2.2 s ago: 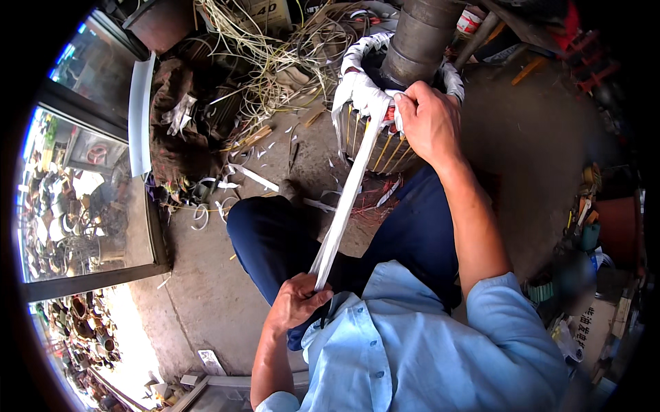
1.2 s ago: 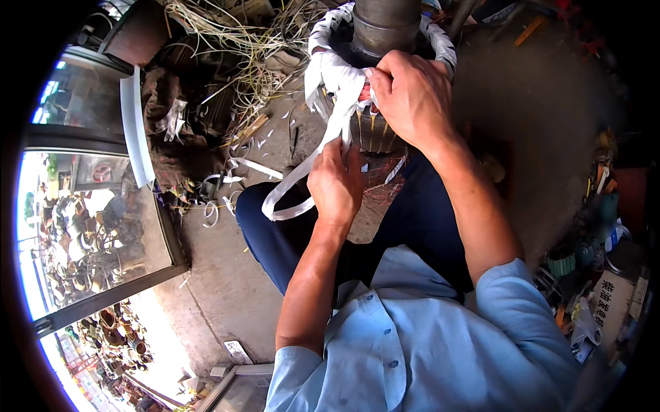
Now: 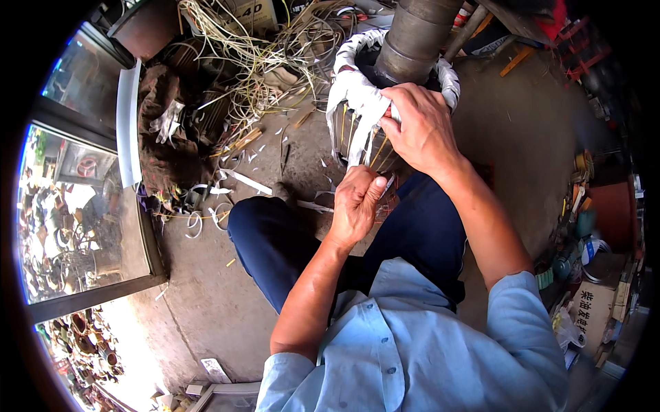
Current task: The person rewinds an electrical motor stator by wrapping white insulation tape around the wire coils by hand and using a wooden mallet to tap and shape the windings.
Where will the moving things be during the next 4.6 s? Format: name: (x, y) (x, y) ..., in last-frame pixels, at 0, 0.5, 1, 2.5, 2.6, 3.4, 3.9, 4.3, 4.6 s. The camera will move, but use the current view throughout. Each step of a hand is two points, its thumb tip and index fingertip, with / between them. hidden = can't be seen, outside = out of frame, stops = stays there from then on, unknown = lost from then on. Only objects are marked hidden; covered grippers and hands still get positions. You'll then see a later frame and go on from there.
white insulation tape strip: (361, 139) (359, 138) (368, 133) (370, 147) (370, 148) (365, 149) (357, 147) (356, 154) (358, 155)
wooden mallet: (478, 188) (478, 188) (478, 188) (519, 122) (520, 106) (411, 73) (482, 160) (478, 189) (478, 190)
left hand: (385, 176)/(374, 188) (378, 178)/(371, 188) (375, 179)/(372, 183) (390, 182)/(378, 193) (387, 181)/(376, 193) (378, 182)/(369, 192) (370, 177)/(363, 187) (377, 182)/(365, 190) (380, 185)/(369, 193)
right hand: (385, 117)/(387, 95) (401, 80)/(405, 80) (286, 115)/(295, 119) (516, 156)/(513, 145) (523, 148)/(517, 128) (447, 115)/(445, 85) (479, 185)/(485, 175) (466, 210)/(472, 202) (474, 165)/(481, 154)

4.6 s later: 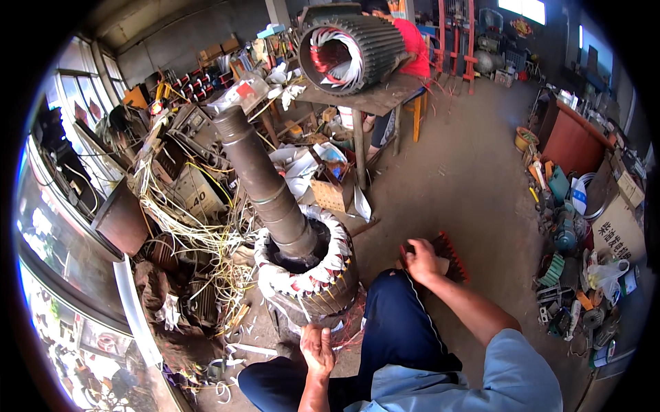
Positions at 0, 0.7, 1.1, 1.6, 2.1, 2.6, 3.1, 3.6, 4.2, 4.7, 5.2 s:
white insulation tape strip: (305, 312) (309, 313) (317, 314) (336, 315) (346, 340) (342, 341) (353, 336) (355, 330) (353, 329) (355, 316) (332, 317)
left hand: (329, 326)/(328, 333) (331, 328)/(332, 331) (349, 321)/(346, 333) (373, 335)/(366, 345) (362, 374)/(372, 380) (367, 379)/(377, 387) (388, 380)/(391, 384) (396, 378)/(387, 389) (388, 384)/(383, 385) (323, 321)/(317, 312) (323, 305)/(326, 296)
right hand: (414, 255)/(414, 242) (283, 278)/(296, 261) (277, 281)/(292, 268) (300, 283)/(301, 271) (361, 349)/(355, 348) (329, 316)/(327, 319) (330, 298)/(330, 297) (343, 311)/(338, 310) (325, 295)/(323, 297) (344, 297)/(341, 298) (345, 295)/(337, 289)

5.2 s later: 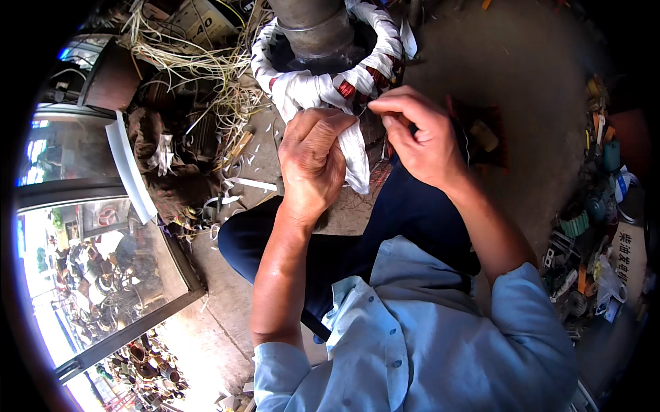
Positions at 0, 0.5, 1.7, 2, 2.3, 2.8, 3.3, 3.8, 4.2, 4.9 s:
white insulation tape strip: (354, 154) (362, 125) (315, 56) (309, 52) (311, 58) (324, 186) (322, 159) (327, 100) (302, 134) (344, 128)
left hand: (343, 133)/(351, 120) (347, 159)/(357, 147) (342, 106)/(338, 110) (327, 102)/(329, 106) (320, 104)/(323, 111) (329, 286)/(329, 286) (293, 224)/(272, 209) (330, 119)/(316, 118) (254, 60)/(266, 58) (355, 147)/(351, 150)
right hand: (380, 126)/(370, 113) (357, 87)/(353, 83) (340, 72)/(351, 66) (336, 71)/(346, 64) (333, 72)/(343, 65) (335, 65)/(345, 62) (333, 58)/(348, 60) (330, 65)/(343, 62) stops

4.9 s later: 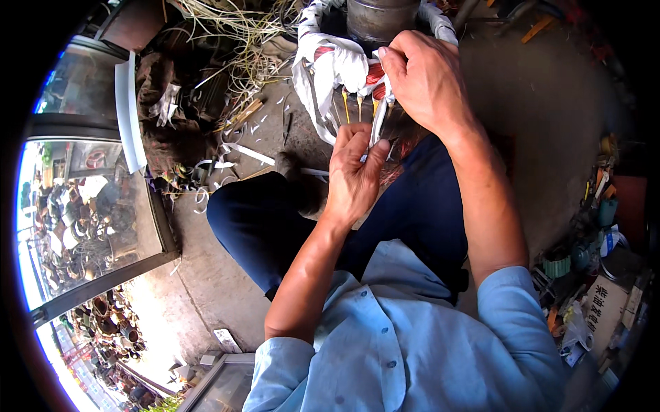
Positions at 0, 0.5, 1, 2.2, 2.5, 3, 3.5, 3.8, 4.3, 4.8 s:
white insulation tape strip: (379, 118) (382, 118) (380, 119) (383, 119) (379, 117) (378, 119) (373, 120) (373, 120) (377, 136) (374, 169)
wooden mallet: hidden hidden hidden (537, 93) (407, 21) (414, 43) (413, 39) outside (503, 133) (498, 168)
left hand: (384, 141)/(377, 142) (378, 140)/(388, 162) (379, 148)/(382, 169) (398, 147)/(389, 166) (388, 142)/(375, 165) (380, 146)/(383, 165) (388, 156)/(378, 164) (397, 159)/(383, 169) (405, 198)/(392, 208) (376, 238)/(375, 236)
right hand: (382, 50)/(396, 56) (392, 76)/(398, 59) (456, 87)/(466, 68) (537, 134)/(532, 118) (463, 59)/(461, 34) (461, 90)/(460, 59) (452, 99)/(453, 74) (450, 82)/(448, 51) (498, 169)/(506, 156) (483, 177)/(486, 167)

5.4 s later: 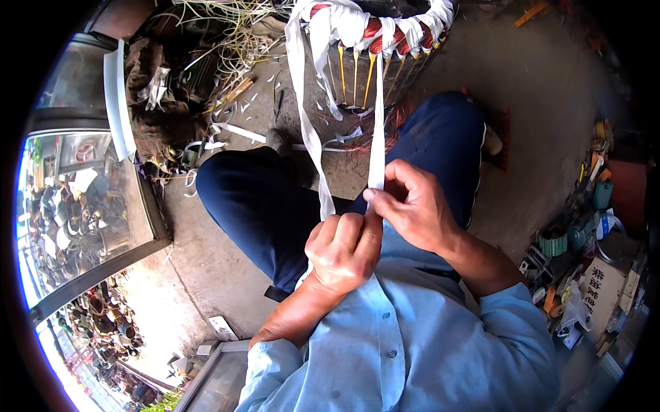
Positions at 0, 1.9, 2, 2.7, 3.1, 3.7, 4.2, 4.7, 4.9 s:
white insulation tape strip: (377, 139) (382, 142) (381, 141) outside outside (347, 0) stops
left hand: (365, 219)/(371, 212) (383, 241)/(378, 237) (382, 241)/(375, 233) unknown
right hand: (369, 194)/(376, 192) (386, 86)/(379, 68) (384, 86)/(377, 70) (370, 27)/(380, 29) (380, 23)/(394, 26) stops

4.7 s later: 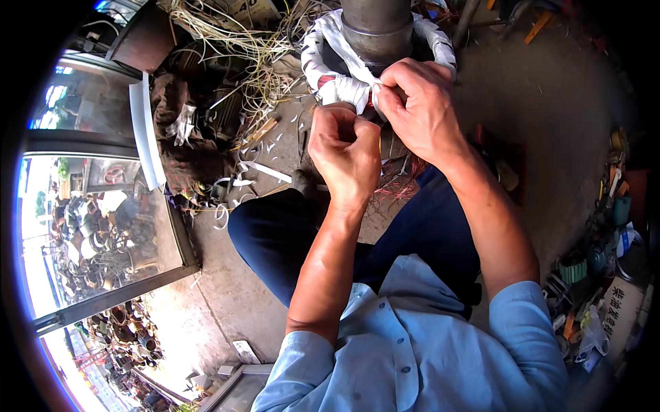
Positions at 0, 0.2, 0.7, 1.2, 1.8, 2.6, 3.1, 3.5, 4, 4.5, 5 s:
white insulation tape strip: (356, 64) (357, 66) (351, 184) (288, 173) (360, 151) (361, 125) (350, 131) (360, 131) (356, 136) (362, 138) (364, 136)
wooden mallet: (506, 175) (506, 175) hidden hidden hidden hidden hidden hidden hidden (506, 178) (534, 129)
left hand: (359, 118)/(354, 122) (355, 122)/(352, 125) (356, 274)/(352, 275) (227, 237)/(205, 229) (344, 80)/(351, 85) (367, 142)/(353, 137) (362, 132)/(372, 131) (360, 157)/(364, 169) (367, 163)/(361, 171) (387, 167)/(376, 177) (385, 166)/(378, 174)
right hand: (382, 87)/(396, 92) (383, 85)/(395, 90) (383, 84)/(396, 88) (381, 77)/(393, 84) (382, 80)/(394, 83) (379, 76)/(391, 80) (380, 78)/(394, 85) (388, 89)/(389, 75) (453, 90)/(461, 73) (482, 206)/(488, 208) (526, 171)/(528, 158)

